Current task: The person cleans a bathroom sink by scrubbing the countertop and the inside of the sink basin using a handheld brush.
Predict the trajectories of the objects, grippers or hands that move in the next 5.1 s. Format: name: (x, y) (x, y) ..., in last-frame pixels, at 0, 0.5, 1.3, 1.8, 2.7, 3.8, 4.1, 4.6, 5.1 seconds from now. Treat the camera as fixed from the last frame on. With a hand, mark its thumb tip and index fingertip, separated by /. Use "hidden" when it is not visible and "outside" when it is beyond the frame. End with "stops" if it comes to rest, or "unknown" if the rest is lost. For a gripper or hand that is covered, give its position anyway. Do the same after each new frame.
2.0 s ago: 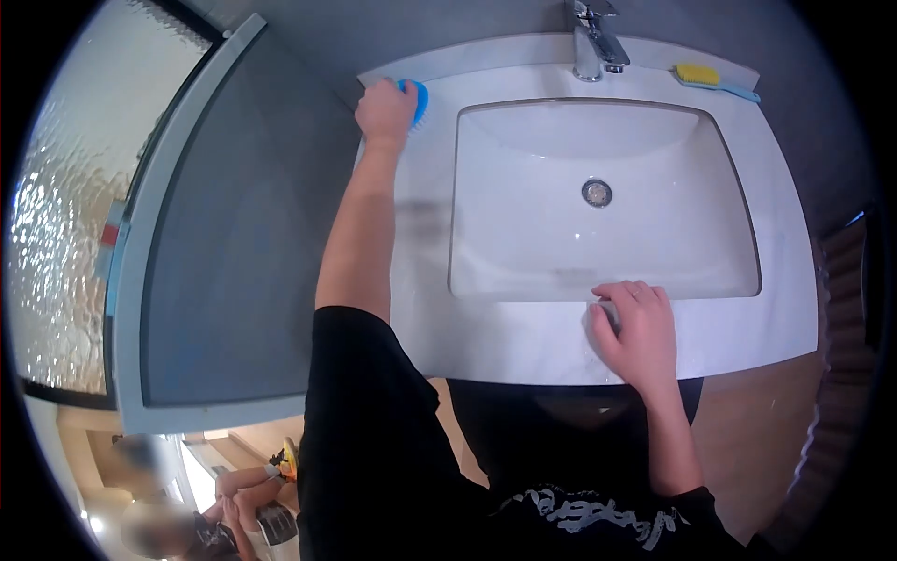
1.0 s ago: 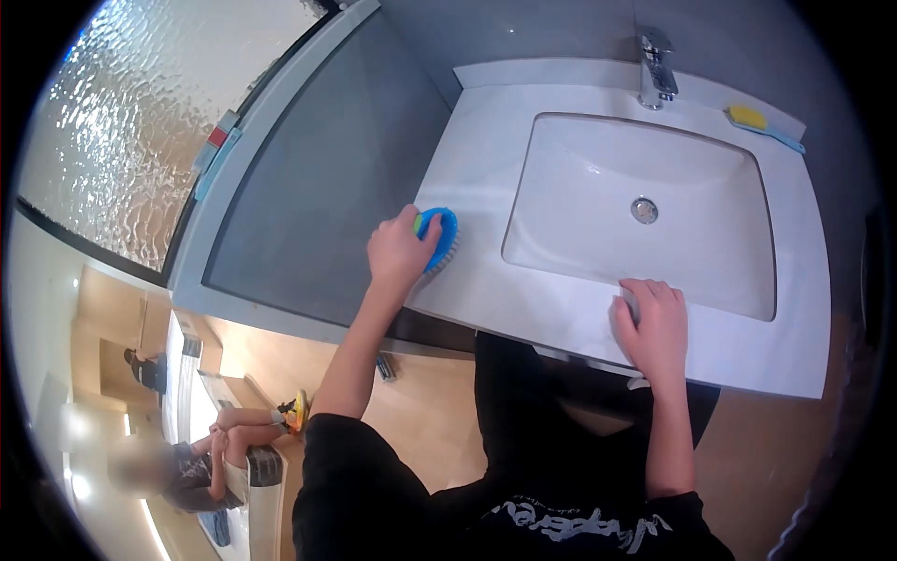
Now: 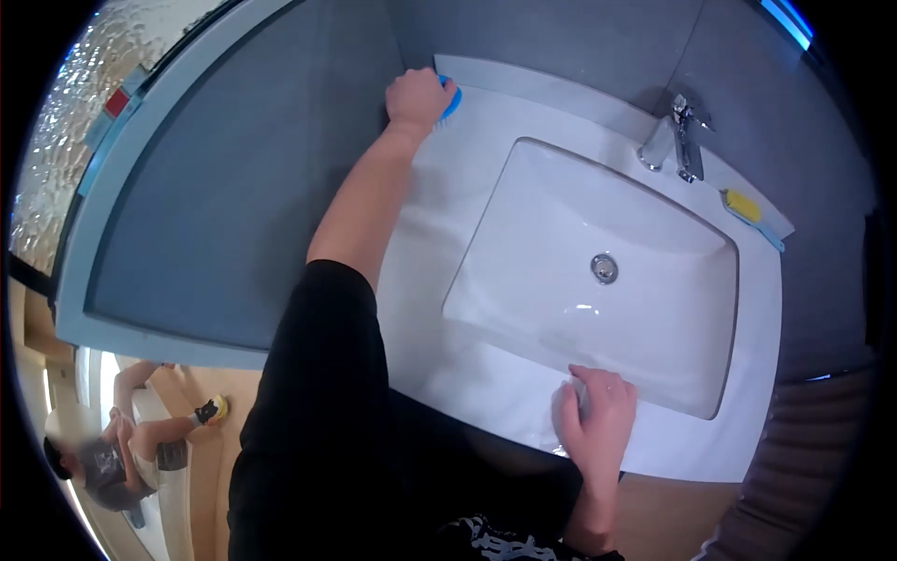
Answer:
blue scrub brush with green handle: (447, 97) (458, 87) (519, 111) (588, 126) (573, 230) (663, 337) (706, 395) (723, 440) (740, 401)
left hand: (450, 82)/(428, 88) (459, 70)/(441, 77) (568, 97)/(557, 101) (594, 110)/(577, 111) (591, 212)/(556, 194) (654, 384)/(666, 298) (665, 474)/(701, 415) (608, 434)/(624, 407) (603, 431)/(614, 406)
right hand: (570, 389)/(575, 371) (565, 390)/(570, 374) (565, 389)/(571, 376) (565, 388)/(572, 378) (602, 278)/(603, 272) (651, 360)/(655, 340) (721, 398)/(723, 381) (738, 432)/(745, 415) (756, 390)/(761, 375)

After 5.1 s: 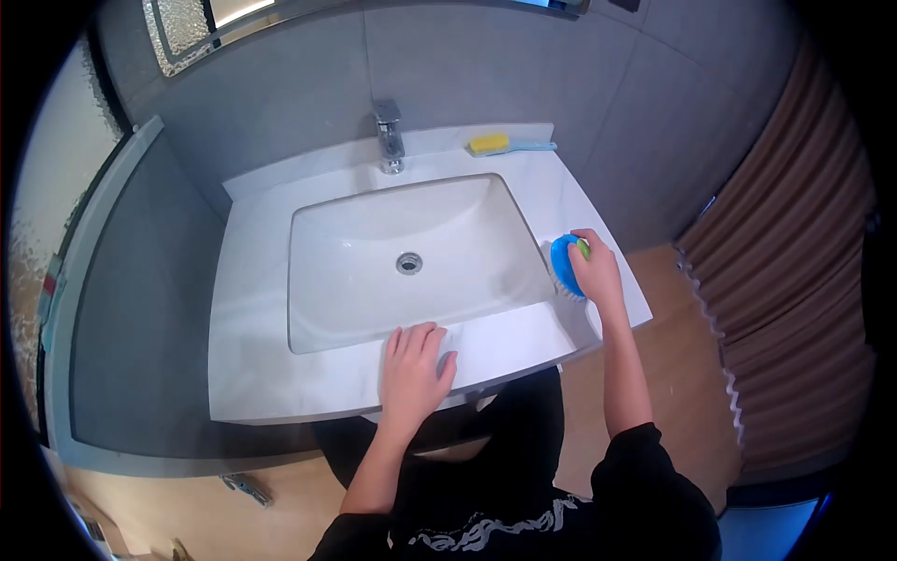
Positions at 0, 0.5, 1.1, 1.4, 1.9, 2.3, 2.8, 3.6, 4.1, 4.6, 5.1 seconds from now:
blue scrub brush with green handle: (569, 264) (564, 250) (569, 275) (577, 319) (543, 217) (523, 177) (522, 163) (578, 279) (477, 354) (506, 325) (596, 307)
left hand: (450, 357)/(440, 334) (448, 357)/(442, 335) (448, 356)/(442, 333) (448, 355)/(442, 332) (445, 358)/(436, 326) (444, 363)/(437, 328) (445, 360)/(436, 329) (446, 349)/(436, 325) (430, 344)/(420, 314) (423, 356)/(410, 330) (366, 352)/(357, 327)
right hand: (572, 245)/(573, 233) (568, 232)/(569, 222) (573, 255)/(572, 242) (583, 303)/(581, 286) (544, 199)/(544, 192) (522, 160)/(521, 157) (520, 147)/(519, 143) (581, 260)/(577, 246) (479, 347)/(474, 323) (506, 312)/(503, 293) (603, 287)/(604, 273)

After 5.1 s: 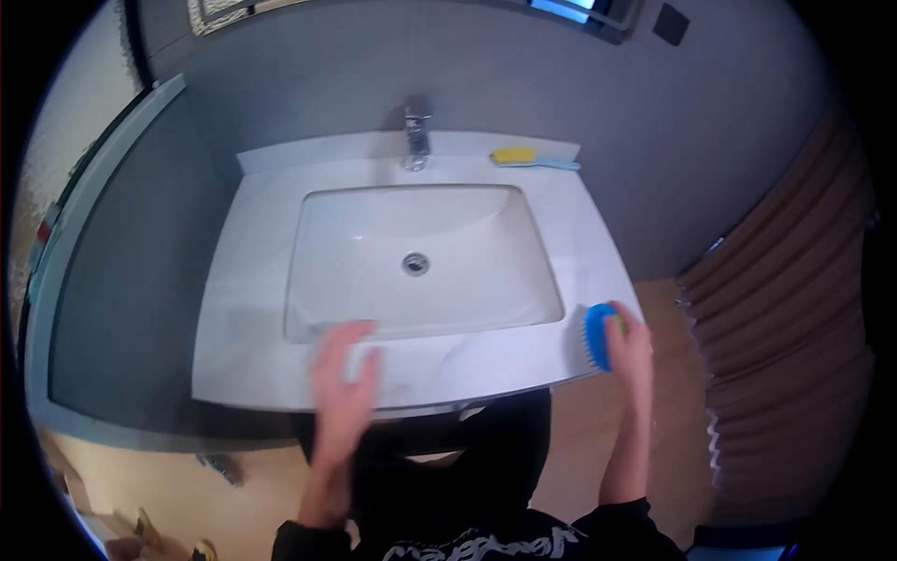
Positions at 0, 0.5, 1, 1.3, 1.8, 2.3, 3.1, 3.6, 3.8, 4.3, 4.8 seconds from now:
blue scrub brush with green handle: (601, 337) (539, 342) (543, 342) (546, 344) (552, 345) (583, 341) (610, 299) (597, 261) (585, 227) (601, 283) (595, 274)
left hand: (365, 354)/(360, 326) (470, 422)/outside (557, 303)/(551, 162) (551, 309)/(553, 188) (543, 335)/(564, 224) (519, 446)/(618, 338) (572, 379)/(582, 358) (578, 385)/(587, 360) (578, 381)/(588, 354) (587, 369)/(593, 353) (598, 375)/(599, 358)
right hand: (611, 318)/(613, 304) (544, 328)/(546, 310) (548, 330)/(548, 309) (552, 334)/(552, 314) (556, 335)/(558, 313) (591, 330)/(588, 315) (617, 290)/(619, 280) (602, 251)/(602, 244) (587, 219)/(586, 213) (608, 280)/(608, 266) (604, 268)/(605, 259)

